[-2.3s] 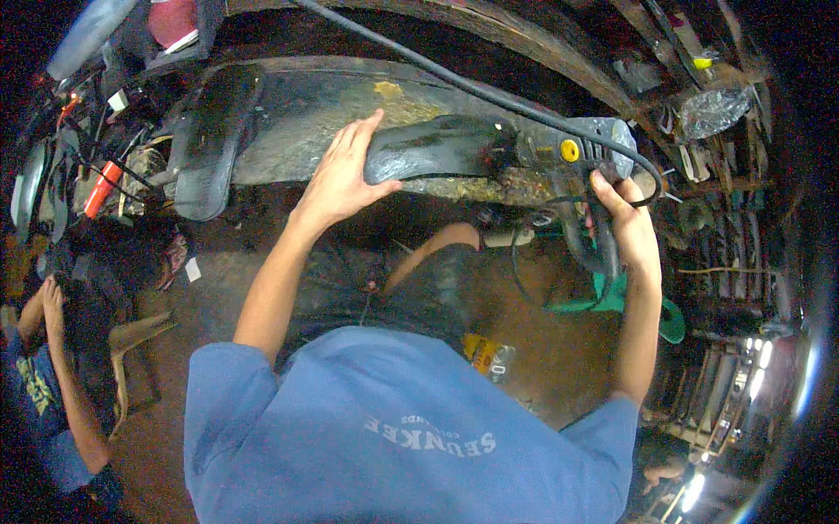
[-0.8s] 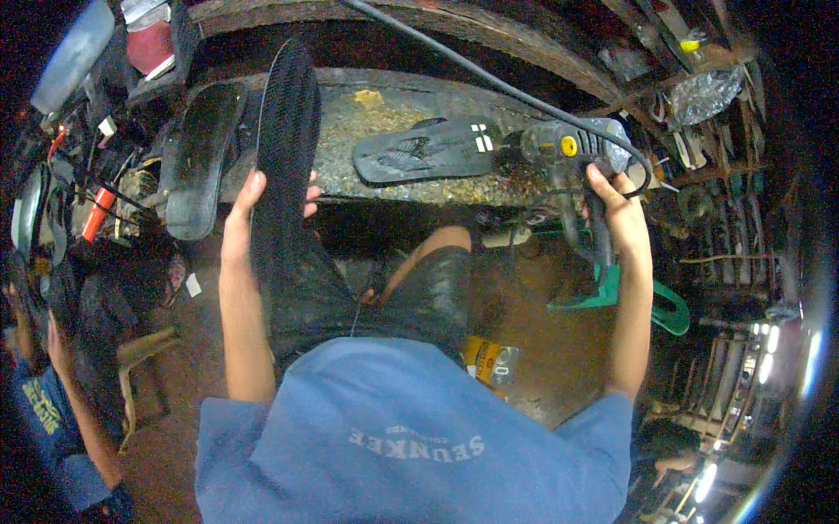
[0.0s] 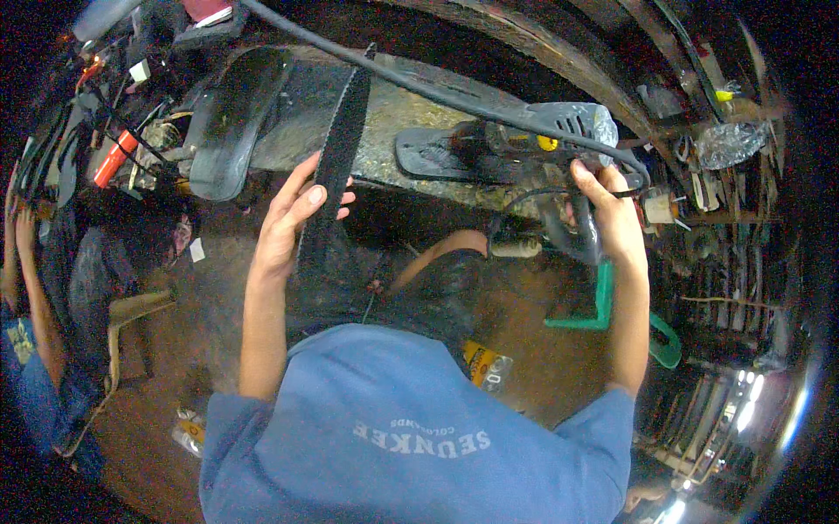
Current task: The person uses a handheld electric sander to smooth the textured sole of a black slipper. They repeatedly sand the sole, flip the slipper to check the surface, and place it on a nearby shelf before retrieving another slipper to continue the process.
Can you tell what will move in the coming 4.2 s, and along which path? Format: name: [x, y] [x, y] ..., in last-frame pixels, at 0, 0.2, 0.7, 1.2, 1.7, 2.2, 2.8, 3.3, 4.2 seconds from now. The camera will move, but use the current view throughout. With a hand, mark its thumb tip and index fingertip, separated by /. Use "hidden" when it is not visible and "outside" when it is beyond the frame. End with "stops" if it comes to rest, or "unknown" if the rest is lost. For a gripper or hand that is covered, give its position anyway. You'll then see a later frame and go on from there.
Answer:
grey corded power tool with yellow dial: [544, 147] [519, 144] [555, 168] [583, 158] [544, 162] [625, 210] [618, 232] [592, 217] [592, 243]
black treaded rubber sole: [336, 164] [331, 167] [342, 165] [363, 166] [366, 172] [529, 96] [486, 153] [302, 93] [302, 93]
black slipper with white marks: [452, 155] [452, 155] [452, 155] [452, 155] [452, 155] [452, 155] [479, 175] hidden hidden
left hand: [320, 188]/[326, 154] [321, 190]/[327, 156] [329, 187]/[333, 155] [339, 183]/[341, 151] [345, 182]/[347, 145] [472, 144]/[475, 88] [452, 178]/[465, 105] [275, 124]/[229, 63] unknown
right hand: [575, 161]/[570, 165] [550, 168]/[543, 159] [583, 197]/[579, 182] [604, 179]/[602, 192] [576, 182]/[570, 184] [637, 241]/[633, 238] [632, 271]/[623, 270] [599, 254]/[598, 244] [586, 277]/[588, 261]

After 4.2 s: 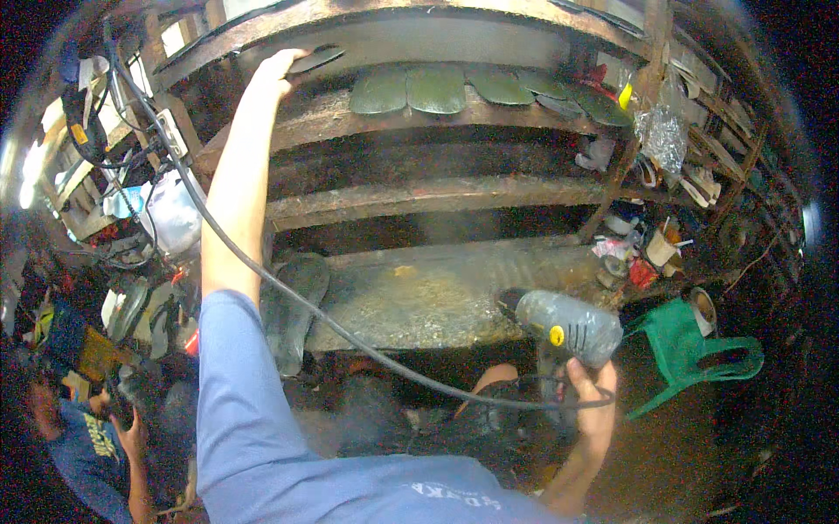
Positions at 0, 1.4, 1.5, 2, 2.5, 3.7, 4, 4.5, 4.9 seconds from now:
grey corded power tool with yellow dial: [564, 330] [549, 335] [551, 333] [562, 330] [625, 296] [551, 249] [531, 246] [480, 270] [457, 293]
black treaded rubber sole: [312, 59] [345, 77] [347, 77] [302, 78] [439, 247] [443, 311] [435, 317] stops
black slipper with white marks: hidden hidden hidden [301, 92] [460, 258] hidden hidden hidden hidden
black treaded rubber sole: [379, 92] [350, 94] [349, 93] [307, 98] hidden hidden hidden hidden hidden
left hand: [308, 53]/[311, 48] [372, 88]/[356, 63] [367, 94]/[343, 94] [309, 95]/[284, 74] [417, 310]/[405, 241] [412, 351]/[387, 306] [406, 349]/[374, 311] [383, 347]/[378, 319] [375, 344]/[374, 320]
right hand: [567, 361]/[572, 346] [559, 367]/[565, 349] [562, 366]/[568, 351] [572, 357]/[575, 345] [648, 314]/[637, 333] [569, 252]/[579, 267] [550, 248]/[561, 263] [504, 268]/[516, 284] [482, 293]/[490, 296]

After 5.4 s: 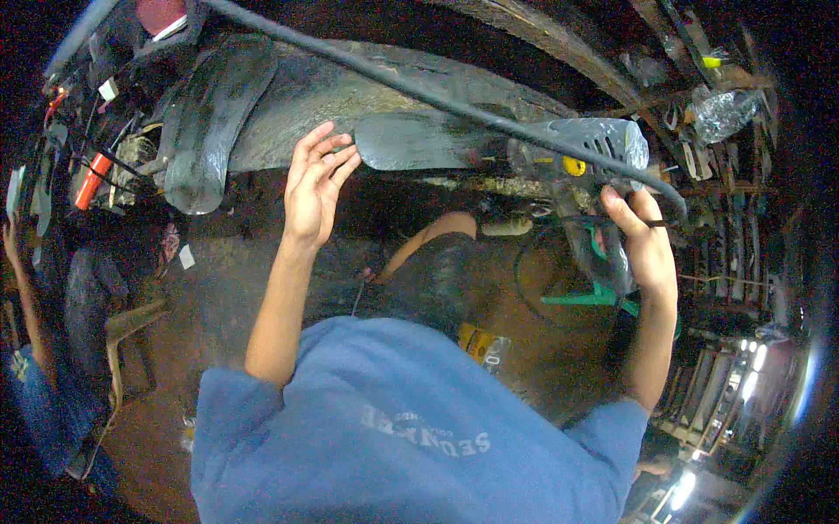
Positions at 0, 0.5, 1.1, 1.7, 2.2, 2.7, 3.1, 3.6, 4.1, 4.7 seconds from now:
grey corded power tool with yellow dial: [577, 160] [571, 131] [603, 162] [602, 156] [561, 122] [496, 120] [530, 151] [596, 155] [559, 145] [645, 205]
black treaded rubber sole: [430, 141] [430, 141] [454, 123] [313, 143] [306, 163] [304, 166] [316, 157] [322, 142] [379, 79] [468, 124]
black slipper with white marks: hidden hidden [433, 139] [433, 139] [433, 139] [433, 139] [433, 139] [433, 139] [433, 139] [469, 150]
left hand: [329, 159]/[329, 126] [401, 163]/[358, 104] [441, 154]/[440, 71] [296, 143]/[316, 121] [291, 181]/[308, 152] [293, 181]/[307, 151] [305, 173]/[315, 143] [319, 161]/[318, 122] [393, 120]/[372, 62] [455, 146]/[474, 103]
right hand: [603, 191]/[595, 190] [601, 152]/[596, 167] [627, 193]/[617, 190] [626, 174]/[619, 192] [592, 142]/[590, 159] [541, 138]/[535, 138] [571, 183]/[564, 173] [622, 178]/[615, 193] [593, 172]/[582, 180] [655, 244]/[652, 244]

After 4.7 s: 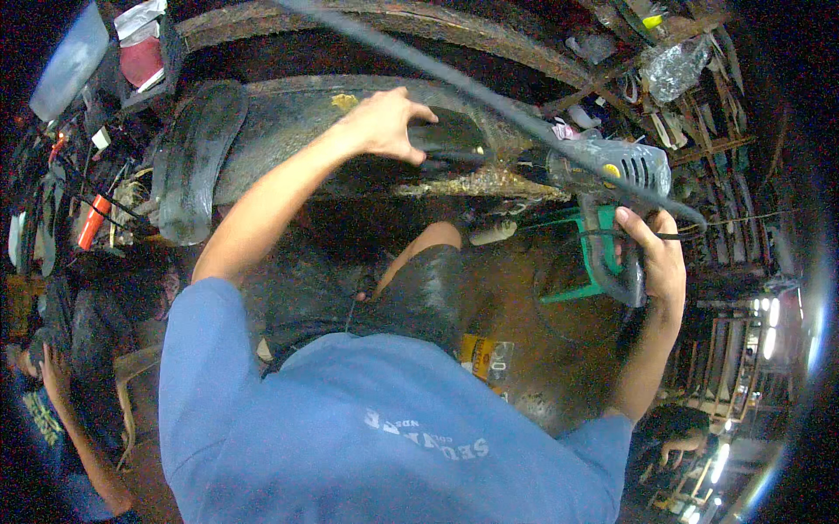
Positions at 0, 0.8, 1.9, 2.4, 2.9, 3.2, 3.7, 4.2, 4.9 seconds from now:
grey corded power tool with yellow dial: [606, 172] [546, 135] [406, 117] [426, 151] [539, 154] [536, 142] [459, 130] [551, 155] [574, 175]
black treaded rubber sole: [426, 134] [287, 148] [250, 176] [257, 168] [281, 152] [281, 151] [273, 155] [413, 98] [403, 88]
black slipper with white marks: [430, 157] [302, 143] [262, 166] [272, 161] [296, 148] [297, 146] [288, 149] [430, 115] [407, 101]
black treaded rubber sole: [330, 175] [330, 175] [330, 175] [330, 175] [330, 175] [330, 175] [330, 175] [330, 175] [393, 126]
left hand: [417, 156]/[430, 114] [298, 182]/[265, 142] [272, 205]/[225, 173] [277, 198]/[231, 166] [292, 187]/[249, 151] [293, 189]/[251, 151] [290, 191]/[243, 154] [398, 153]/[386, 88] [403, 118]/[385, 86]
right hand: [622, 207]/[622, 208] [562, 153]/[569, 169] [438, 139]/[441, 123] [465, 175]/[462, 148] [560, 175]/[562, 183] [555, 160]/[558, 171] [490, 147]/[492, 143] [575, 184]/[573, 176] [596, 206]/[591, 200]

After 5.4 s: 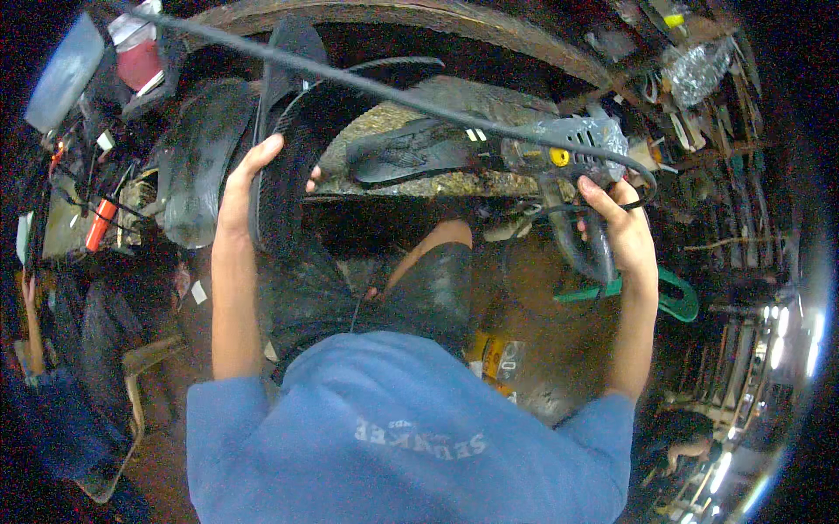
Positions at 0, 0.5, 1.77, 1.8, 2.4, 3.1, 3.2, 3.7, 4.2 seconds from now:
grey corded power tool with yellow dial: [560, 155] [559, 124] [455, 128] [452, 131] [540, 133] [505, 129] [493, 132] [495, 137] [635, 221]
black treaded rubber sole: [278, 105] [257, 155] [256, 175] [257, 175] [276, 161] [269, 163] [269, 164] [282, 146] [435, 138]
black slipper with white marks: [299, 79] hidden [262, 148] [263, 148] [284, 135] [277, 135] [277, 136] [295, 129] hidden
black treaded rubber sole: [312, 138] [280, 182] [261, 200] [262, 200] [287, 183] [278, 189] [278, 191] [268, 182] hidden
black slipper with white marks: [422, 152] [422, 152] [422, 152] [422, 152] [422, 152] [422, 152] [422, 152] [422, 152] [448, 163]
left hand: [280, 139]/[308, 139] [265, 199]/[314, 186] [269, 215]/[298, 193] [269, 214]/[298, 193] [287, 206]/[314, 187] [282, 211]/[304, 187] [282, 212]/[303, 188] [303, 194]/[300, 151] [424, 189]/[450, 127]
right hand: [583, 180]/[581, 178] [578, 138]/[582, 153] [491, 142]/[492, 139] [490, 148]/[491, 142] [566, 151]/[568, 156] [536, 151]/[535, 143] [526, 154]/[524, 143] [533, 167]/[529, 150] [643, 255]/[637, 249]

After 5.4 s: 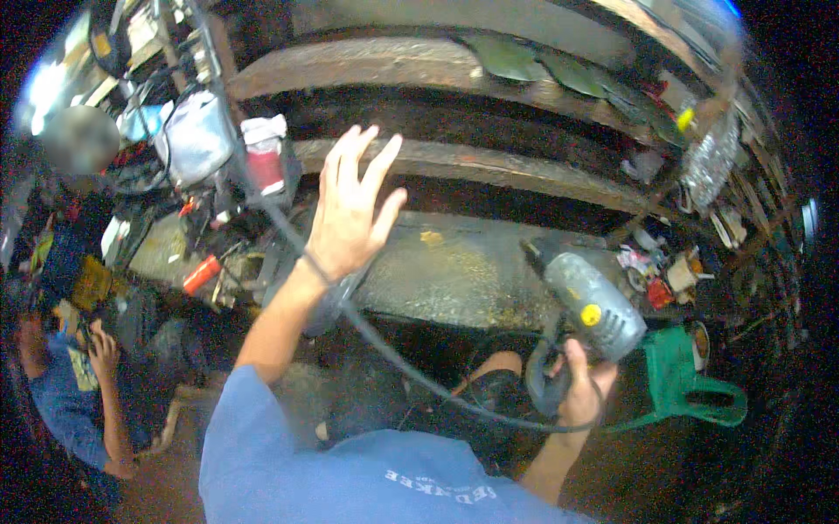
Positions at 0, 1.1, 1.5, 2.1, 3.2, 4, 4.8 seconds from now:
grey corded power tool with yellow dial: [589, 310] [586, 354] [585, 350] [582, 336] [592, 346] [583, 334] [583, 340]
dark glossy slipper with sole: [505, 56] [450, 37] [397, 24] hidden [350, 42] [350, 42] hidden
dark glossy slipper with sole: [573, 73] [573, 73] [573, 73] [573, 73] [555, 70] [509, 58] [399, 14]
left hand: [400, 195]/[399, 140] [471, 36]/[448, 29] [414, 19]/[378, 18] [454, 50]/[444, 6] [569, 87]/[572, 65] [571, 51]/[556, 22] [410, 9]/[401, 19]
right hand: [574, 345]/[585, 333] [569, 384]/[590, 372] [567, 382]/[586, 364] [565, 369]/[586, 350] [574, 375]/[594, 362] [568, 365]/[583, 356] [568, 370]/[586, 357]

